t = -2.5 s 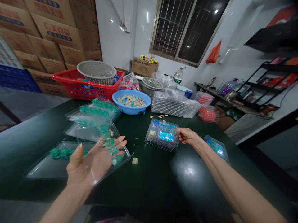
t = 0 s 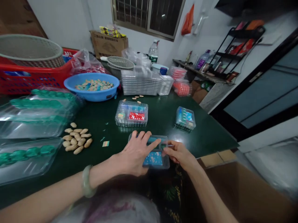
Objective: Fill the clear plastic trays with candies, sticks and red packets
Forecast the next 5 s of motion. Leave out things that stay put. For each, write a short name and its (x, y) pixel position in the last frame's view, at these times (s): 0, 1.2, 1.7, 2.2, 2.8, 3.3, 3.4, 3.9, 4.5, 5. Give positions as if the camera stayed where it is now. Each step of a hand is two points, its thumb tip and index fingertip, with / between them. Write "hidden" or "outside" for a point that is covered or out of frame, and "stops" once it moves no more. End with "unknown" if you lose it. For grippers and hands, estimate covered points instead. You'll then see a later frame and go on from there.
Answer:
clear lid with green pieces: (151, 149) (186, 115) hidden hidden hidden hidden hidden hidden hidden (186, 116)
clear tray with blue packet: (150, 154) (186, 118) hidden hidden hidden hidden hidden hidden hidden (186, 118)
clear lid with green pieces: (24, 160) (24, 160) (24, 160) (44, 162) (49, 160) (50, 161) (44, 161) (45, 163) (13, 164) (31, 148)
left hand: (148, 167)/(160, 140) (185, 115)/(184, 115) unknown
right hand: (164, 148)/(162, 144) (194, 105)/(193, 108) unknown

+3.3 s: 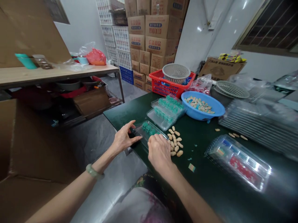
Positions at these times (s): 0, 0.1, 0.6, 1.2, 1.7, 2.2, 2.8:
clear lid with green pieces: (150, 134) (150, 133) (148, 134) (147, 128) (164, 128) (260, 139) (233, 151)
left hand: (140, 135)/(134, 121) (138, 133)/(129, 120) (138, 131)/(135, 124) (136, 123)/(130, 118) (164, 121)/(186, 118) (285, 161)/(288, 134) (242, 172)/(264, 156)
right hand: (153, 142)/(151, 145) (152, 142)/(149, 146) (147, 144)/(144, 150) (153, 142)/(150, 150) (165, 164)/(164, 160) (246, 205)/(245, 192) (237, 202)/(232, 190)

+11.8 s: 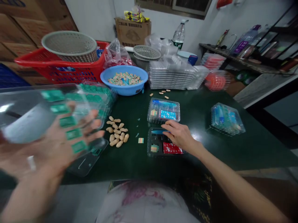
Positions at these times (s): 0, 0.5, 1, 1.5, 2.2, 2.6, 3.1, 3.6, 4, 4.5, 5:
clear lid with green pieces: hidden (152, 121) (174, 141) (175, 140) (190, 149) (185, 160) (177, 148) (172, 146) (171, 145) (172, 146) (174, 149)
clear tray with red packet: (166, 142) (166, 142) (166, 142) (166, 142) (181, 151) (180, 163) (172, 150) (164, 145) (161, 142) (161, 143) (165, 147)
blue pen-like stick: (161, 132) (167, 133) (167, 133) (167, 133) (174, 136) (174, 146) (163, 136) (154, 133) (151, 130) (153, 130) (155, 132)
right hand: (165, 131)/(161, 127) (178, 164)/(172, 159) (199, 164)/(202, 153) (200, 163)/(201, 152) (203, 160)/(204, 147) (210, 155)/(205, 145) (197, 160)/(195, 149) (243, 137)/(243, 135) (233, 117)/(233, 121) (238, 113)/(235, 115) (238, 115)/(234, 118)

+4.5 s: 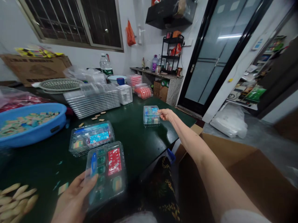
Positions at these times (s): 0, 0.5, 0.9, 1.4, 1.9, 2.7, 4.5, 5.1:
clear lid with green pieces: (151, 113) (151, 114) (150, 114) (149, 114) (149, 115) (138, 118) hidden hidden
clear tray with blue packet: (151, 115) (151, 115) (151, 116) (150, 116) (149, 117) (139, 120) hidden hidden
clear lid with green pieces: (105, 172) (106, 174) (107, 174) (107, 174) (108, 173) (130, 152) hidden hidden
clear tray with red packet: (106, 174) (108, 176) (108, 176) (108, 176) (109, 176) (129, 154) hidden hidden
blue pen-like stick: (94, 166) (97, 166) (99, 167) (100, 166) (103, 166) (121, 149) hidden hidden
left hand: (99, 175)/(95, 169) (100, 177)/(94, 169) (98, 178)/(94, 170) (98, 177)/(94, 170) (94, 178)/(93, 171) (111, 161)/(110, 155) unknown
right hand: (158, 111)/(158, 113) (159, 112)/(159, 115) (159, 113)/(160, 116) (159, 111)/(159, 114) (159, 113)/(159, 116) (128, 150)/(129, 146) unknown

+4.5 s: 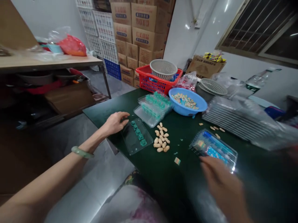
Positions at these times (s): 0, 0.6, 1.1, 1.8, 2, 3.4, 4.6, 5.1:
clear lid with green pieces: (136, 134) (135, 143) (144, 137) (210, 125) (235, 144) (284, 190) outside outside
clear tray with blue packet: (215, 149) (215, 149) (215, 149) (215, 149) (214, 147) (274, 192) outside outside
left hand: (129, 120)/(130, 117) (117, 135)/(117, 128) (137, 141)/(152, 124) (213, 116)/(216, 114) (232, 157)/(244, 136) (260, 204)/outside outside outside

